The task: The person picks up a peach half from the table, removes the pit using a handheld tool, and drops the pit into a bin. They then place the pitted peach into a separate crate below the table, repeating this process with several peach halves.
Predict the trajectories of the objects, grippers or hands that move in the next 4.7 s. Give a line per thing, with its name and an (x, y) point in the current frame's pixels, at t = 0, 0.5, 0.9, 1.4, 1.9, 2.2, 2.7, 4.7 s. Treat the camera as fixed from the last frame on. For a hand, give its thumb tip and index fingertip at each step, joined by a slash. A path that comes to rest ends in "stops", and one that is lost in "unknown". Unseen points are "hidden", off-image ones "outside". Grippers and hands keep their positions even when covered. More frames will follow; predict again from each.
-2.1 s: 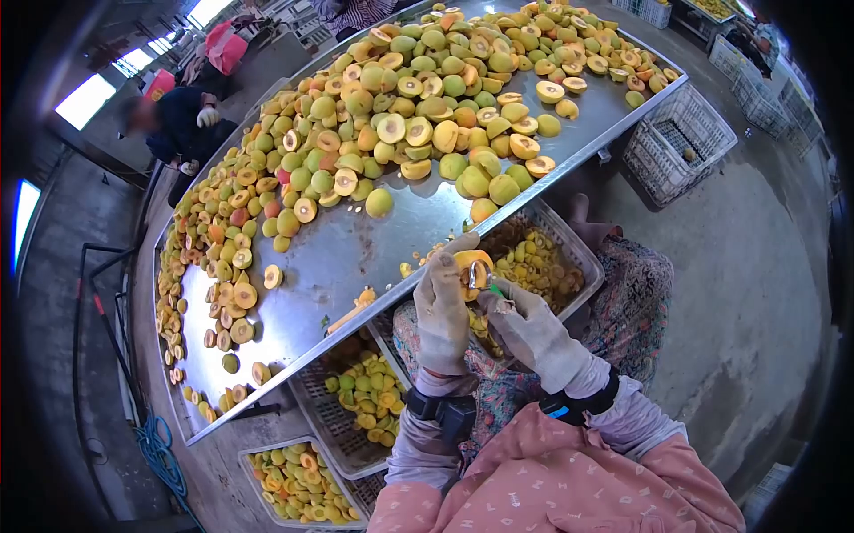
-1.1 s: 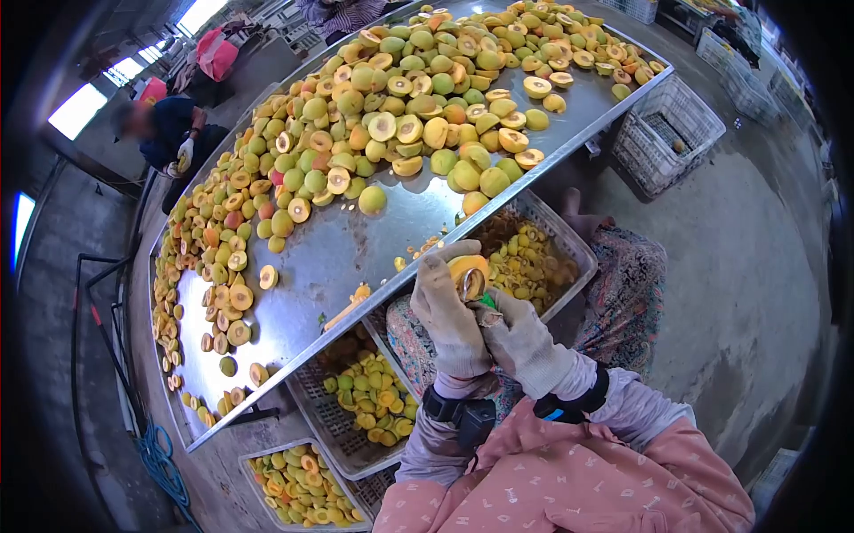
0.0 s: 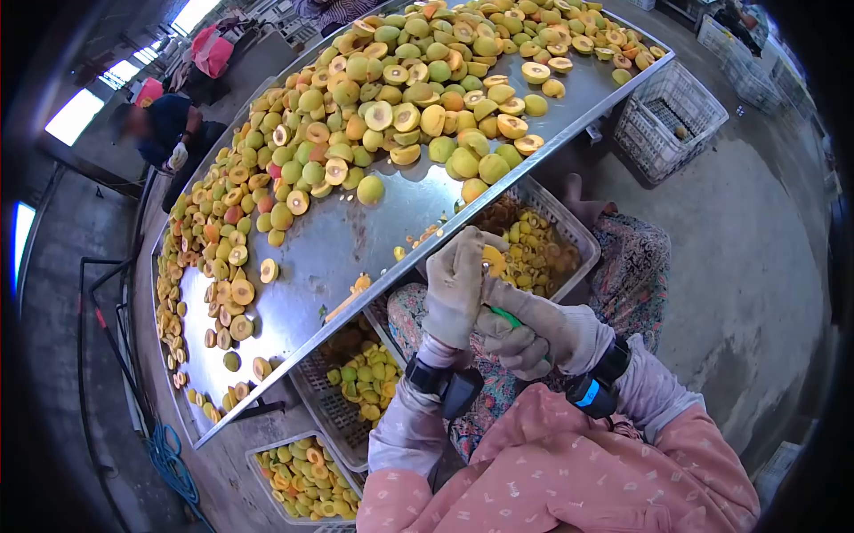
green-handled pitting tool: (502, 313) (495, 294) (518, 273) (472, 262) (483, 270) (477, 280) (477, 277) (503, 273)
yellow-green peach half: (370, 191) (370, 191) (379, 184) (449, 238) (443, 249) (453, 260) (459, 253) hidden
left hand: (468, 235)/(500, 251) (335, 294)/(321, 287) (389, 195)/(375, 177) (435, 227)/(455, 207) (443, 251)/(445, 225) (415, 241)/(450, 222) (426, 239)/(459, 222) (416, 170)/(418, 157)
right hand: (492, 280)/(506, 326) (493, 272)/(505, 311) (518, 255)/(522, 287) (473, 269)/(468, 281) (487, 274)/(479, 290) (473, 292)/(467, 296) (470, 290)/(461, 288) (491, 283)/(495, 285)

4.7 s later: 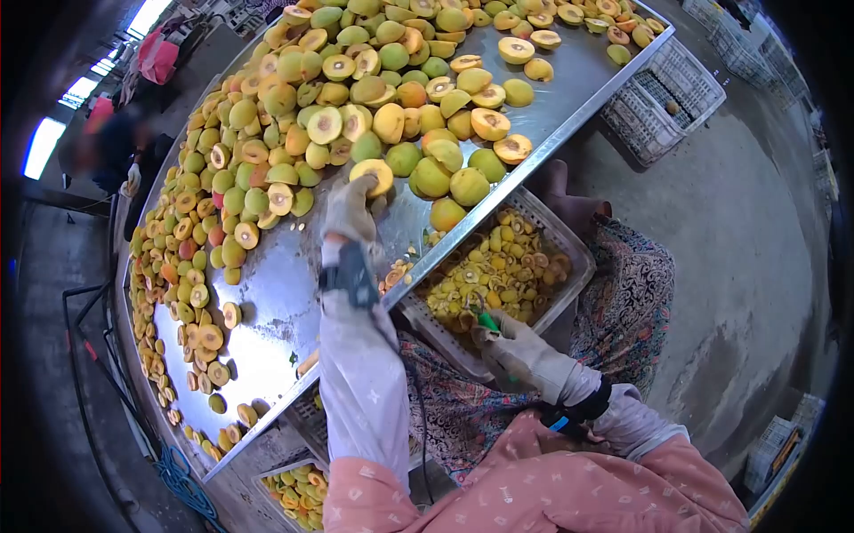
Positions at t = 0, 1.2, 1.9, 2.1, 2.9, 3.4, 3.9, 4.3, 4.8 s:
green-handled pitting tool: (486, 320) (458, 375) (461, 388) (458, 394) (475, 436) (474, 432) (462, 420) (436, 385) (467, 348)
yellow peach half: (372, 177) (431, 413) (431, 409) (431, 410) (429, 374) (448, 376) (449, 373) (324, 407) hidden
left hand: (372, 193)/(373, 177) (382, 430)/(417, 356) (364, 412)/(422, 351) (365, 403)/(419, 354) (439, 348)/(454, 329) (434, 360)/(464, 328) (400, 348)/(458, 324) (299, 398)/(304, 386) (366, 249)/(336, 221)
right hand: (472, 336)/(477, 332) (455, 403)/(444, 378) (451, 411)/(441, 389) (447, 413)/(436, 393) (479, 399)/(485, 446) (477, 396)/(486, 444) (462, 388)/(481, 437) (440, 398)/(449, 417) (464, 330)/(470, 365)

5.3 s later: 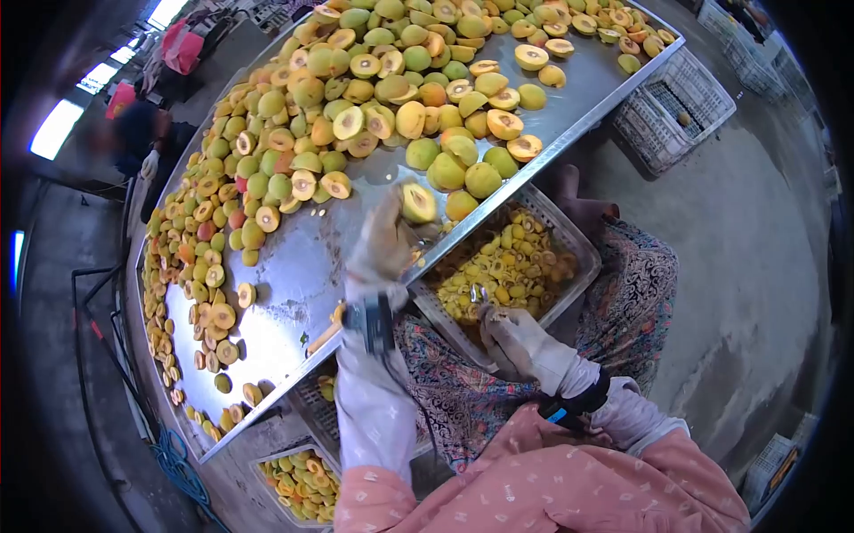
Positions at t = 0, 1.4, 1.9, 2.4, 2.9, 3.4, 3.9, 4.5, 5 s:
green-handled pitting tool: (483, 304) (485, 410) (488, 382) (473, 349) (482, 292) (501, 298) (477, 322) (469, 338) (484, 402)
green peach half: (416, 203) (469, 338) (478, 325) (457, 295) (387, 285) hidden hidden hidden hidden
yellow-green peach half: (336, 185) (336, 185) (336, 185) (336, 185) (336, 185) (348, 172) (379, 242) (455, 366) (465, 379)
left hand: (413, 210)/(412, 185) (434, 333)/(470, 309) (443, 299)/(490, 297) (418, 273)/(466, 268) (382, 277)/(377, 262) (353, 169)/(331, 147) (378, 227)/(362, 233) (434, 322)/(443, 284) (419, 333)/(455, 288)
right hand: (482, 310)/(481, 333) (496, 370)/(491, 420) (483, 342)/(495, 401) (474, 313)/(467, 354) (476, 301)/(489, 294) (496, 308)/(509, 297) (473, 334)/(473, 319) (464, 359)/(464, 340) (478, 367)/(493, 412)

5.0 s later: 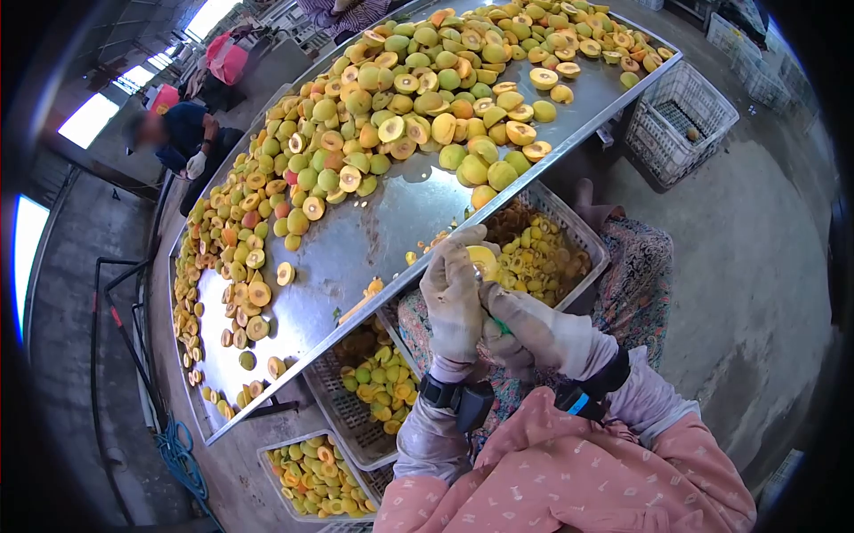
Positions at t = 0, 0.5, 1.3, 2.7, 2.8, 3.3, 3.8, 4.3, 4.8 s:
green-handled pitting tool: (496, 320) (506, 286) (497, 262) (502, 312) (501, 309) (510, 274) (484, 266) (495, 261) (493, 282)
yellow-green peach half: (479, 264) (336, 329) hidden hidden hidden hidden hidden hidden hidden
yellow peach half: hidden hidden (428, 196) (490, 270) (446, 277) hidden hidden hidden hidden
large yellow-green peach half: hidden hidden (385, 171) (385, 171) (385, 171) (393, 166) (431, 204) (470, 256) (471, 266)
left hand: (446, 245)/(475, 230) (336, 319)/(320, 319) (434, 198)/(426, 184) (464, 250)/(496, 240) (424, 259)/(444, 248) (405, 188)/(382, 165) (442, 219)/(442, 207) (467, 254)/(463, 227) (427, 244)/(469, 225)
right hand: (491, 284)/(505, 333) (506, 262)/(510, 298) (490, 272)/(492, 274) (497, 285)/(512, 328) (499, 285)/(513, 328) (509, 258)/(511, 286) (486, 271)/(490, 292) (499, 267)/(490, 283) (490, 297)/(488, 299)

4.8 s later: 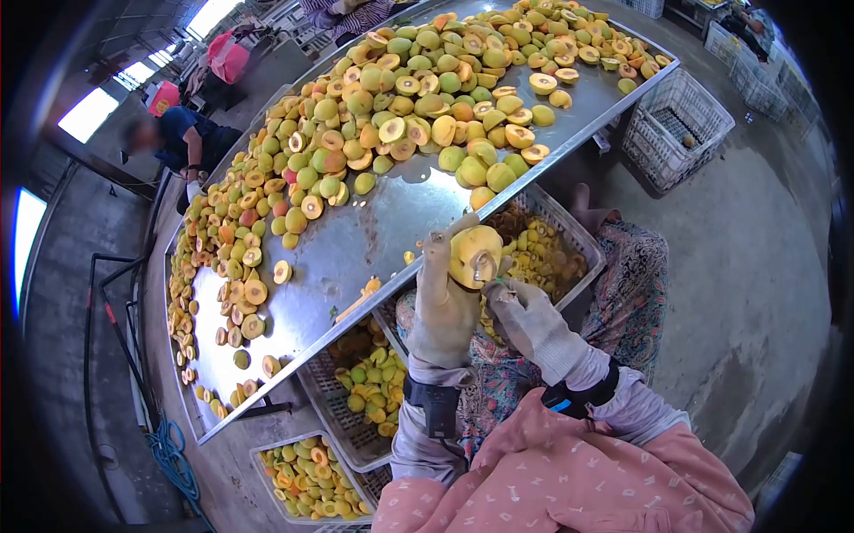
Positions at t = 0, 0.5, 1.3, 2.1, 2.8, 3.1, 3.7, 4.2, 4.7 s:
green-handled pitting tool: (492, 280) (489, 283) (485, 288) (487, 293) (507, 314) (502, 307) (501, 295) (515, 299) (500, 287)
large yellow-green peach half: (475, 256) (472, 265) (478, 262) (497, 256) (500, 267) (496, 258) (388, 291) hidden hidden
small green peach half: (364, 183) (364, 183) (364, 183) (364, 183) (364, 183) (364, 183) (364, 183) (369, 179) (407, 206)
left hand: (430, 238)/(470, 221) (436, 244)/(469, 234) (440, 247)/(468, 238) (451, 237)/(474, 237) (471, 239)/(506, 244) (476, 246)/(506, 244) (377, 290)/(372, 286) (381, 180)/(362, 164) (406, 212)/(409, 198)
right hand: (489, 294)/(487, 297) (484, 298)/(482, 292) (478, 296)/(472, 309) (484, 292)/(482, 312) (499, 279)/(514, 328) (497, 276)/(512, 321) (499, 270)/(502, 310) (507, 306)/(517, 307) (496, 293)/(494, 302)

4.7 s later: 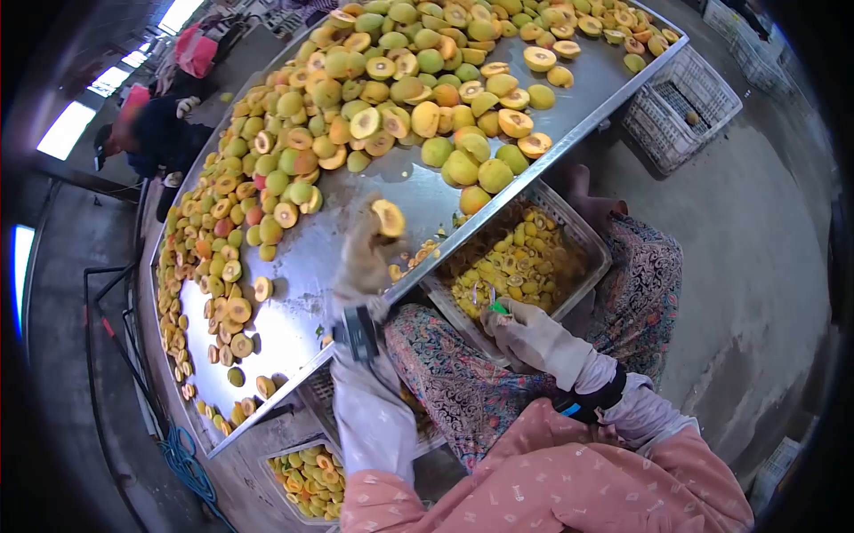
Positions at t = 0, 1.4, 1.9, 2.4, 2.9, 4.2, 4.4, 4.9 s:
green-handled pitting tool: (498, 308) (497, 334) (524, 297) (490, 285) (472, 334) (498, 340) (499, 317) (497, 271)
small green peach half: (387, 219) (422, 320) hidden hidden hidden hidden hidden hidden
green-skinned peach half: (436, 151) (436, 151) (436, 147) (432, 226) (459, 313) (419, 309) hidden hidden
yellow-orange peach half: (426, 119) (426, 119) (426, 119) (426, 119) (426, 119) (426, 119) (426, 119) (417, 185)
left hand: (385, 228)/(388, 207) (422, 298)/(425, 284) (434, 176)/(440, 139) (450, 244)/(443, 218) (433, 318)/(455, 280) (405, 298)/(423, 294) (329, 332)/(309, 329) (418, 193)/(402, 175)
right hand: (493, 317)/(491, 323) (498, 300)/(505, 354) (526, 275)/(523, 311) (496, 287)/(494, 310) (469, 348)/(467, 339) (499, 302)/(513, 359) (497, 283)/(503, 333) (496, 280)/(504, 272)

